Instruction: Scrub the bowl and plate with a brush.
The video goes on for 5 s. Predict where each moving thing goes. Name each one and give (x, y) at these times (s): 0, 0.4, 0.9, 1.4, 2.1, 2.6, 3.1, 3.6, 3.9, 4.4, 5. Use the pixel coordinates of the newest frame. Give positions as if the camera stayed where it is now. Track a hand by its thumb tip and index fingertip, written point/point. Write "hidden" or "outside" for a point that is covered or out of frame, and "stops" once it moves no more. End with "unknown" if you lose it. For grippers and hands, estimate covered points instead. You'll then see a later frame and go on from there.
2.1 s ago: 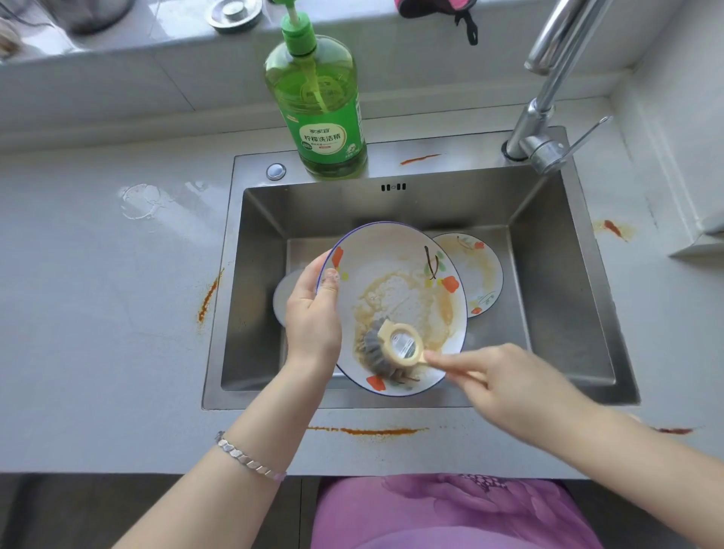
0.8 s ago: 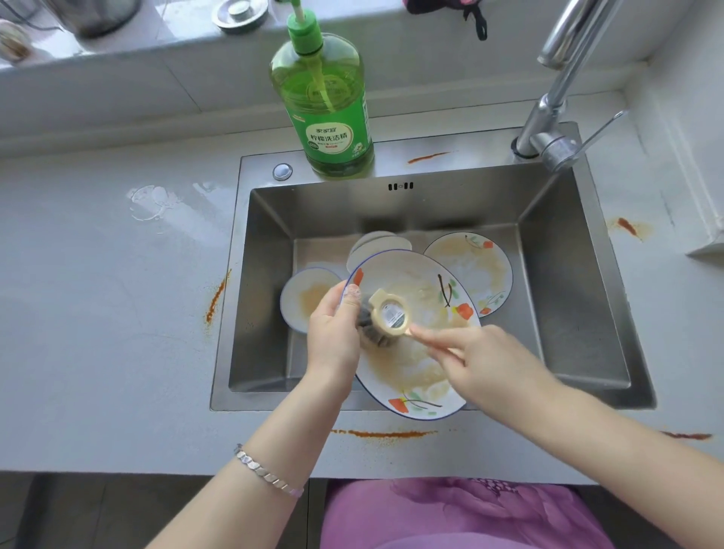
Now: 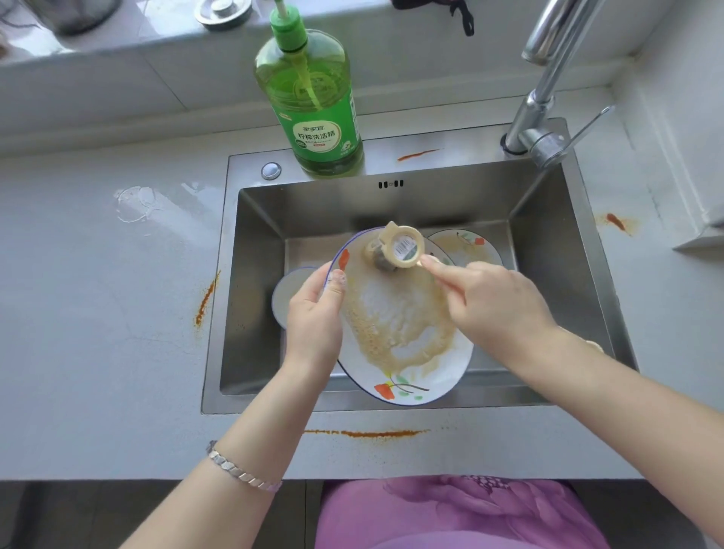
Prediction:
blue-rimmed floral deep plate: (400, 317) (368, 288) (365, 281) (426, 308) (391, 290) (367, 280) (376, 289) (384, 315) (383, 319) (393, 301) (365, 299)
long-handled beige dish brush: (400, 247) (383, 345) (445, 267) (498, 238) (392, 330) (398, 322) (398, 353) (422, 272) (421, 270) (371, 324) (499, 252)
left hand: (338, 268)/(354, 256) (319, 246)/(329, 235) (303, 257)/(312, 248) (370, 340)/(362, 269) (361, 346)/(318, 259) (339, 338)/(299, 249) (335, 340)/(308, 250) (346, 365)/(328, 266) (349, 373)/(334, 276) (361, 360)/(338, 267) (343, 355)/(314, 279)
right hand: (443, 269)/(414, 240) (424, 364)/(390, 342) (472, 301)/(459, 272) (489, 317)/(493, 263) (440, 352)/(402, 329) (440, 333)/(412, 321) (441, 361)/(413, 352) (459, 277)/(424, 264) (469, 292)/(430, 274) (410, 340)/(382, 327) (479, 306)/(485, 287)

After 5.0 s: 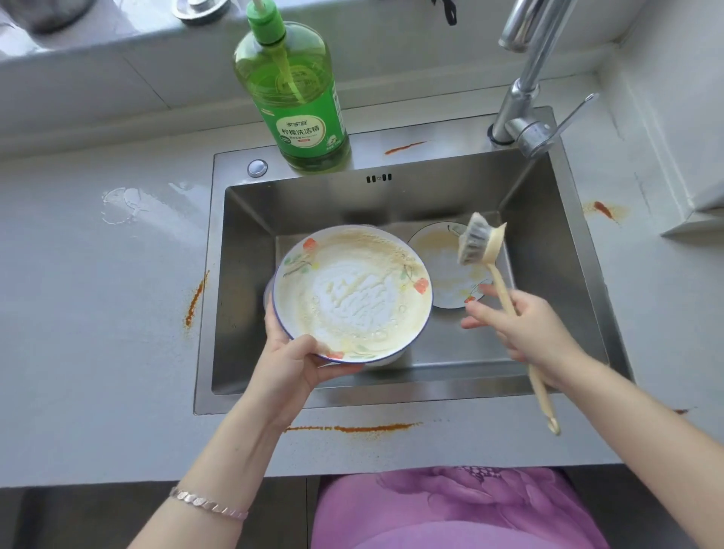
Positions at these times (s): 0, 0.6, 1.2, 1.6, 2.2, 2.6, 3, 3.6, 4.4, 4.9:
blue-rimmed floral deep plate: (353, 294) (414, 292) (417, 282) (412, 298) (380, 317) (370, 312) (369, 313) (361, 293) (397, 309) (393, 321)
long-handled beige dish brush: (485, 243) (492, 231) (487, 207) (491, 211) (426, 234) (392, 249) (400, 234) (398, 215) (469, 214) (457, 220)
left hand: (332, 351)/(301, 276) (376, 310)/(354, 270) (398, 307)/(398, 270) (391, 318)/(369, 251) (385, 313)/(373, 240) (376, 308)/(359, 238) (373, 305)/(347, 234) (362, 286)/(323, 222) (378, 309)/(344, 251) (379, 319)/(352, 248)
right hand: (466, 298)/(473, 279) (458, 291)/(468, 284) (466, 236)/(461, 246) (465, 287)/(466, 258) (468, 258)/(443, 233) (438, 276)/(411, 255) (443, 259)/(420, 243) (436, 250)/(421, 220) (448, 292)/(457, 259) (438, 291)/(444, 266)

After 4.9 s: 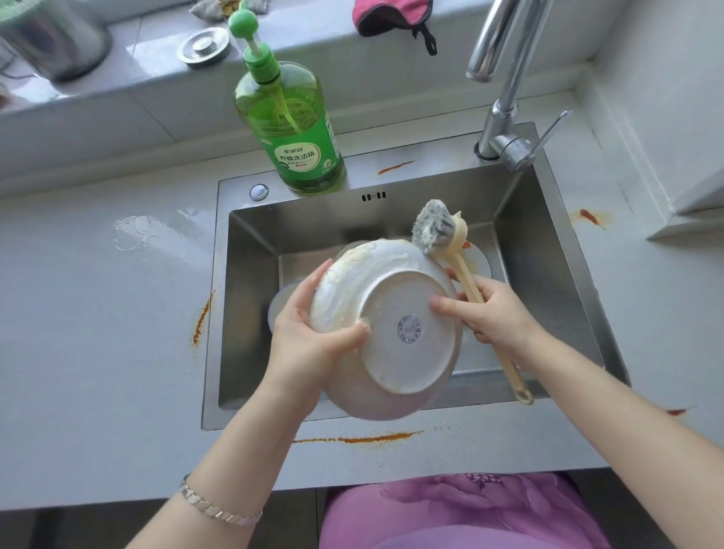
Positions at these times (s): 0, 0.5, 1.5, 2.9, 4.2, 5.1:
blue-rimmed floral deep plate: (387, 329) (353, 333) (344, 327) (290, 241) (330, 281) (357, 310)
long-handled beige dish brush: (443, 232) (370, 274) (391, 256) (380, 270) (381, 289) (400, 263)
left hand: (372, 328)/(344, 262) (355, 340)/(332, 271) (344, 325)/(319, 265) (281, 235)/(199, 224) (335, 279)/(285, 245) (361, 313)/(336, 247)
right hand: (429, 300)/(435, 276) (417, 304)/(386, 274) (422, 279)/(397, 260) (406, 311)/(394, 273) (419, 324)/(395, 299) (431, 300)/(408, 276)

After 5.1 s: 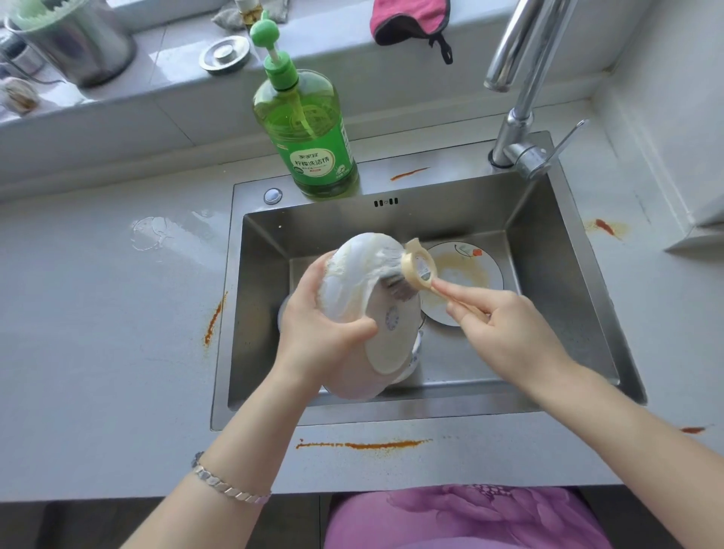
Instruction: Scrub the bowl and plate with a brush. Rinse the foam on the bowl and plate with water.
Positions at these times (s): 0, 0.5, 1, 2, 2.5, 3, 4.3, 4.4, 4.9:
blue-rimmed floral deep plate: (369, 316) (363, 322) (350, 283) (409, 214) (422, 218) (400, 235) (362, 284) stops
long-handled beige dish brush: (413, 269) (402, 280) (409, 308) (560, 79) (579, 81) (570, 72) (454, 153) (451, 143) (436, 165)
chrome faucet lever: (562, 145) (562, 145) (562, 145) (577, 123) (580, 140) (564, 150) stops
left hand: (373, 318)/(350, 253) (363, 326)/(343, 266) (352, 278)/(310, 240) (414, 201)/(379, 159) (428, 205)/(395, 162) (403, 224)/(372, 179) (366, 270)/(330, 232) stops
right hand: (444, 308)/(421, 283) (435, 314)/(413, 288) (431, 352)/(411, 325) (564, 134)/(565, 129) (577, 133)/(572, 140) (526, 185)/(520, 158) (429, 222)/(435, 189) (431, 206)/(438, 195) (422, 201)/(451, 205)

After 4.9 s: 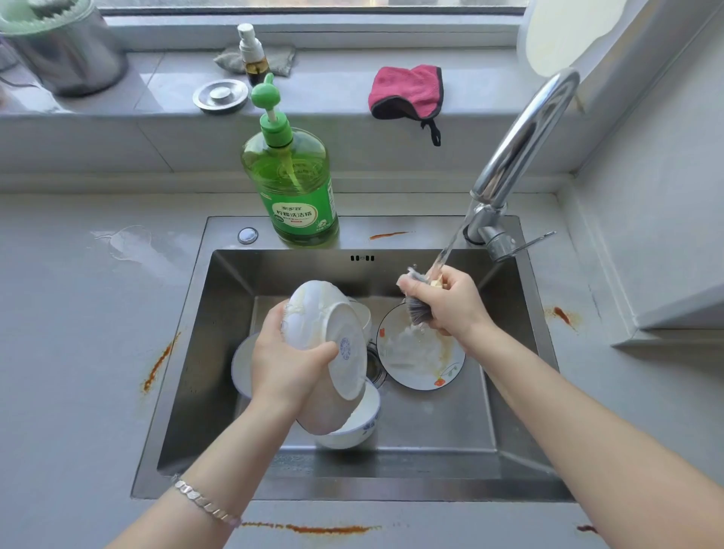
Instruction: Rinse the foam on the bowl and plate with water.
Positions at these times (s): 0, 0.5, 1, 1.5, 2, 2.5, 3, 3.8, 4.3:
blue-rimmed floral deep plate: (326, 355) (327, 357) (326, 351) (357, 376) (395, 364) (390, 334) (392, 326) (427, 344) (394, 372)
long-handled beige dish brush: (423, 294) (418, 290) (416, 295) (470, 341) (593, 331) stops
left hand: (332, 342)/(304, 298) (333, 343)/(305, 300) (334, 339)/(304, 294) (366, 362)/(337, 312) (402, 352)/(378, 304) (397, 323)/(375, 274) (394, 321)/(374, 273) (395, 342)/(377, 318) (359, 354)/(344, 348)
right hand: (399, 277)/(426, 287) (389, 294)/(399, 280) (396, 272)/(408, 282) (454, 360)/(467, 322) (570, 337)/(589, 335) (534, 218)/(520, 240) (539, 241)/(522, 250) (466, 331)/(467, 323) (427, 353)/(436, 341)

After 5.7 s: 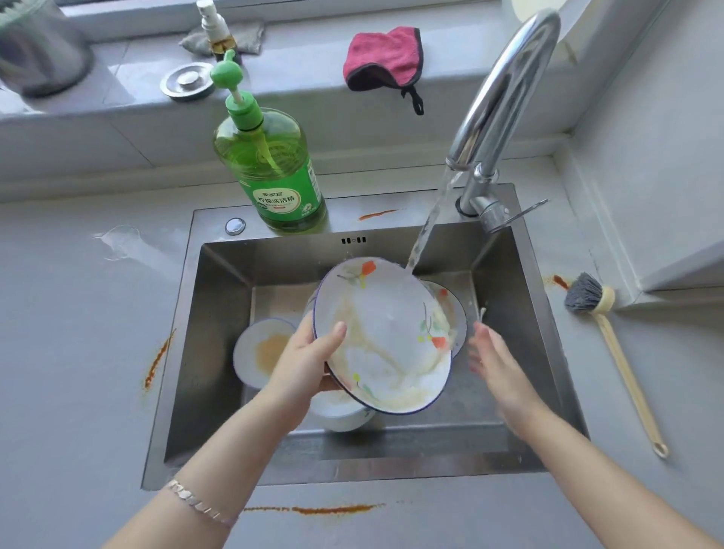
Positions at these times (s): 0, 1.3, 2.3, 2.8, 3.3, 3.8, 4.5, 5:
blue-rimmed floral deep plate: (382, 335) (374, 335) (374, 325) (395, 353) (410, 320) (414, 331) (406, 261) (372, 335)
left hand: (344, 325)/(350, 308) (301, 308)/(310, 298) (304, 300)/(318, 294) (351, 316)/(348, 325) (440, 322)/(415, 273) (427, 286)/(423, 251) (376, 296)/(373, 309) (348, 285)/(356, 315)
right hand: (477, 317)/(455, 321) (417, 306)/(432, 268) (354, 415)/(335, 359) (422, 395)/(428, 395) (439, 319)/(436, 312) (432, 336)/(429, 326) (431, 275)/(434, 261) (382, 362)/(399, 367)

